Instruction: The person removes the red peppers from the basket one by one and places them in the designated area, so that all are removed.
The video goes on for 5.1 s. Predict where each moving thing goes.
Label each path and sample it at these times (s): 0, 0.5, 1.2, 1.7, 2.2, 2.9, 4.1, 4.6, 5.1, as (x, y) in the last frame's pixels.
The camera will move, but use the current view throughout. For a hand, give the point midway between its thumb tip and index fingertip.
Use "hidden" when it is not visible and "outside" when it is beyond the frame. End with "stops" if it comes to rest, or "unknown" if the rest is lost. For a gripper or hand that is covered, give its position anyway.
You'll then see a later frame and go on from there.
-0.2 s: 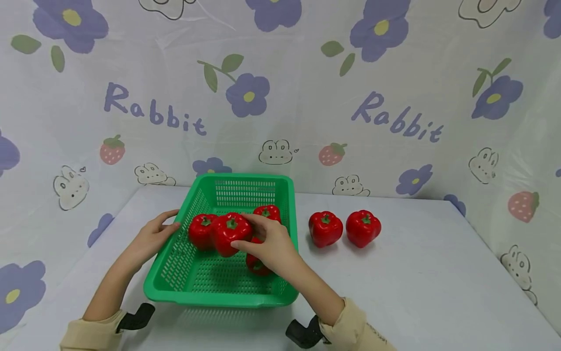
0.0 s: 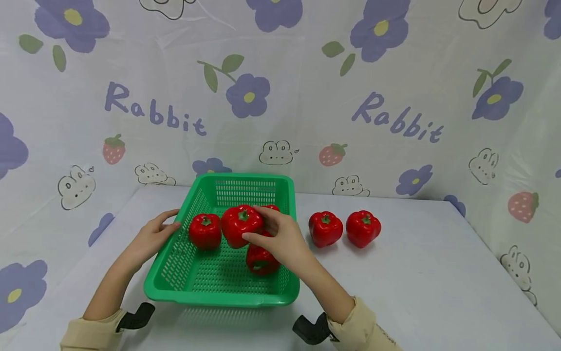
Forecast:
red bell pepper: (242, 225) (278, 203) (335, 192) (369, 193) (397, 203) (405, 226) (398, 230) stops
right hand: (256, 216) (292, 199) (347, 187) (380, 189) (403, 199) (409, 220) (404, 226) (405, 225) (399, 211)

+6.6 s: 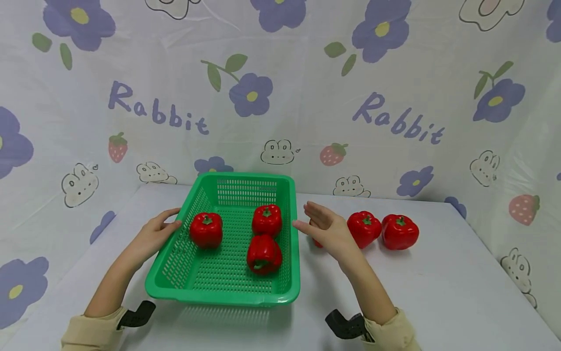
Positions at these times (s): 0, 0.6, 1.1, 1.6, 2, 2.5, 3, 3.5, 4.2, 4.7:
red bell pepper: (265, 254) (265, 254) (262, 254) (250, 256) (237, 265) (237, 264) (236, 266) (232, 257) (233, 246) (211, 258)
right hand: (305, 210) (270, 226) (264, 234) (250, 235) (256, 239) (253, 251) (250, 254) (247, 245) (250, 232) (264, 223)

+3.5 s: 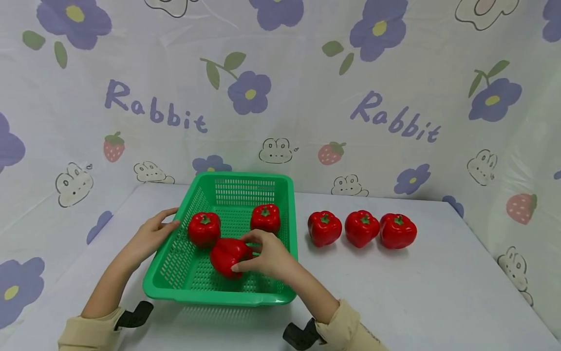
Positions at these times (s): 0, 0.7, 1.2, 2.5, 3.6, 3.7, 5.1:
red bell pepper: (231, 257) (232, 246) (209, 258) (244, 247) (226, 261) (225, 261) (196, 272)
right hand: (246, 245) (249, 232) (262, 223) (255, 233) (244, 248) (244, 249) (215, 258)

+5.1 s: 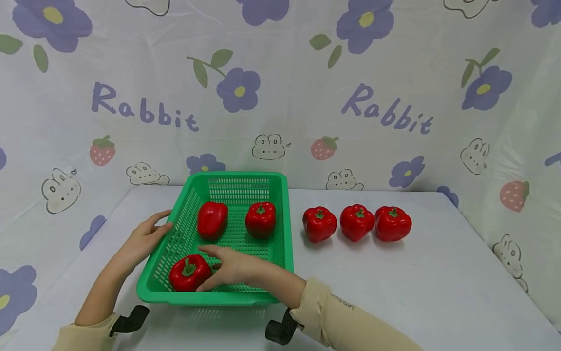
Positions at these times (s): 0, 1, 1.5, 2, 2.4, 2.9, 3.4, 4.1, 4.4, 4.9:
red bell pepper: (190, 274) (193, 274) (214, 249) (284, 218) (317, 229) (326, 255) stops
right hand: (210, 259) (210, 263) (232, 236) (297, 213) (326, 224) (333, 244) (317, 219) (272, 200) (266, 201) (265, 205)

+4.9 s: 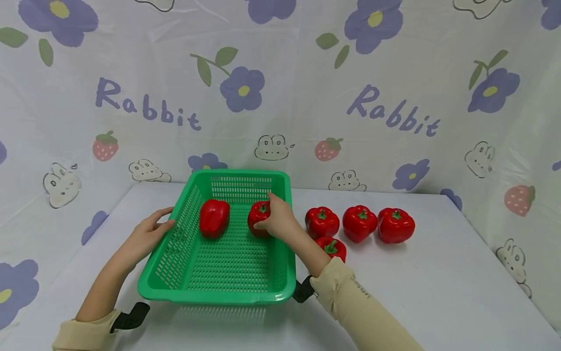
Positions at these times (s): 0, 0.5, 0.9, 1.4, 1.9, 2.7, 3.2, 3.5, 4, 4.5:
red bell pepper: (261, 218) (258, 223) (255, 226) (253, 220) (261, 215) (333, 211) (373, 232) (372, 251) (369, 253) (368, 253)
right hand: (267, 205) (264, 213) (264, 214) (264, 208) (274, 205) (345, 202) (378, 223) (376, 238) (372, 242) (371, 235)

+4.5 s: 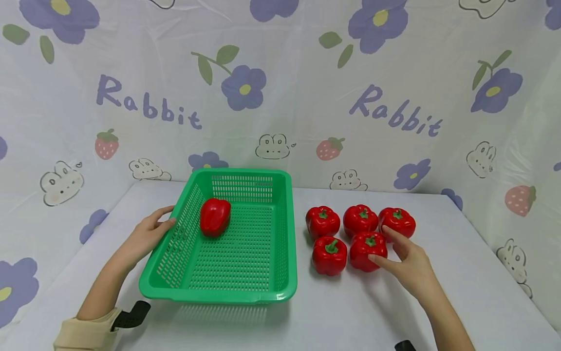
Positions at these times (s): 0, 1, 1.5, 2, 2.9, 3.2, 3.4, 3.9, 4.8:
right hand: (371, 234) (293, 192) (266, 185) (248, 184) (243, 195) (236, 200) (233, 204) (224, 208) (226, 209)

